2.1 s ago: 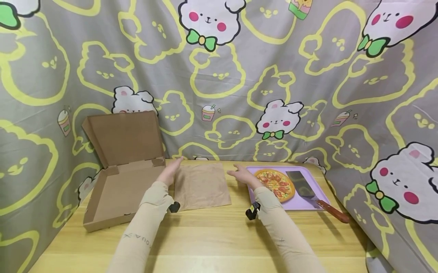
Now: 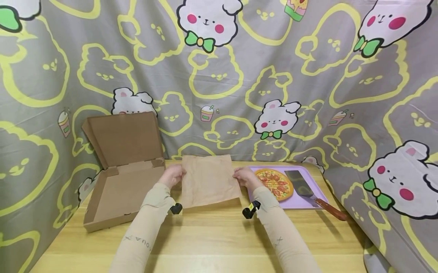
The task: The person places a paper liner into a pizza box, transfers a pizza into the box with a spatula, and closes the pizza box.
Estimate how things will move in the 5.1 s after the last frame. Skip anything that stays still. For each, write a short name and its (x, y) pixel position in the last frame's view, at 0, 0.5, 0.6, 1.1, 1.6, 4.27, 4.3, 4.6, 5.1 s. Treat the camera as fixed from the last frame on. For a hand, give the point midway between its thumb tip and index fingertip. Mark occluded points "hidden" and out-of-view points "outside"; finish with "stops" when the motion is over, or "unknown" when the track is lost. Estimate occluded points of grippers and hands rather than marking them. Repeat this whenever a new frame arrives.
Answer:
brown paper liner: (209, 180) (213, 169) (213, 167) (210, 159) (193, 157) (130, 186) (130, 186) (131, 188) (132, 192)
left hand: (187, 171) (187, 162) (188, 160) (183, 151) (163, 151) (97, 185) (97, 185) (97, 182) (100, 181)
right hand: (233, 176) (237, 166) (238, 164) (236, 156) (222, 153) (154, 174) stops

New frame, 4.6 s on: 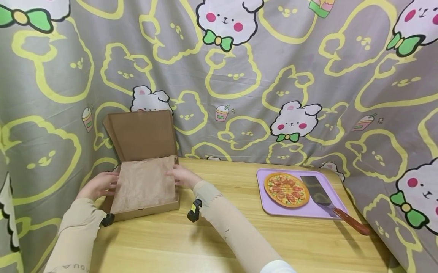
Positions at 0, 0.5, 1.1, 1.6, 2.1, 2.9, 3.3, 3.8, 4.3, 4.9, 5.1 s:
left hand: (115, 176) (117, 175) (122, 172) (129, 176) (136, 184) (134, 200) (132, 200) (134, 177) (137, 166) (139, 171) (136, 172)
right hand: (168, 171) (166, 172) (166, 165) (158, 158) (154, 165) (156, 172) (159, 168) (147, 173) (150, 183) (151, 194) (153, 197)

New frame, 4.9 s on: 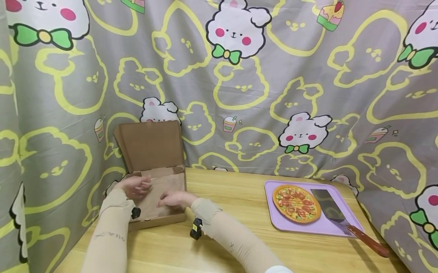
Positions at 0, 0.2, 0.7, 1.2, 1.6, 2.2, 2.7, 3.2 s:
left hand: (147, 180) (144, 182) (138, 181) (136, 173) (141, 169) (159, 171) (176, 176) (194, 179)
right hand: (158, 205) (159, 208) (160, 207) (162, 197) (169, 193) (195, 192) (218, 196) (240, 199)

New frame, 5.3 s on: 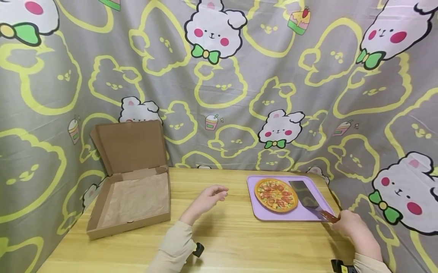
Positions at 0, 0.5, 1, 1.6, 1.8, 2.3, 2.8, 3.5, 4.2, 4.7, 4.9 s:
metal spatula with wooden handle: hidden (317, 203) (316, 197) (314, 189) (306, 186) (291, 182) (282, 182) (277, 181) (273, 179) stops
left hand: (227, 193) (229, 193) (232, 187) (247, 181) (252, 183) (271, 188) (279, 189) (280, 186) (276, 184) stops

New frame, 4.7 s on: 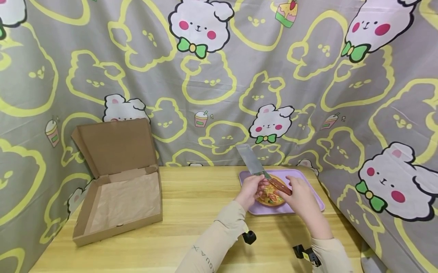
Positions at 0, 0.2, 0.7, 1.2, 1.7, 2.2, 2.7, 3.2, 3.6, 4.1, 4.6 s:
metal spatula with wooden handle: (264, 174) (264, 173) (263, 172) (264, 171) (274, 169) (291, 169) (310, 175) (317, 183) (319, 188) (315, 189) (315, 192)
left hand: (268, 179) (268, 180) (268, 179) (268, 178) (262, 175) (249, 175) (242, 183) (242, 193) (246, 195) (245, 196) (241, 196)
right hand: (285, 185) (283, 185) (280, 191) (279, 189) (288, 186) (304, 184) (323, 191) (333, 201) (335, 206) stops

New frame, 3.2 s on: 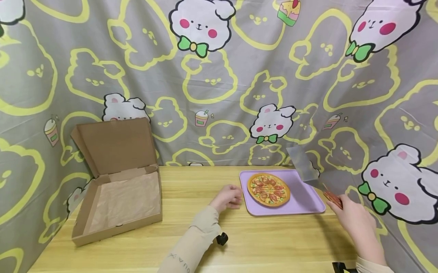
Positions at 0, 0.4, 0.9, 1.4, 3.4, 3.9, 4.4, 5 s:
metal spatula with wooden handle: (319, 184) (321, 190) (317, 190) (317, 193) (320, 216) (314, 210) (306, 209) (290, 202)
round pizza: (268, 190) (268, 190) (268, 190) (264, 189) (262, 188) (258, 185) stops
right hand: (335, 203) (337, 208) (335, 209) (336, 210) (344, 223) (336, 217) (324, 218) (307, 213)

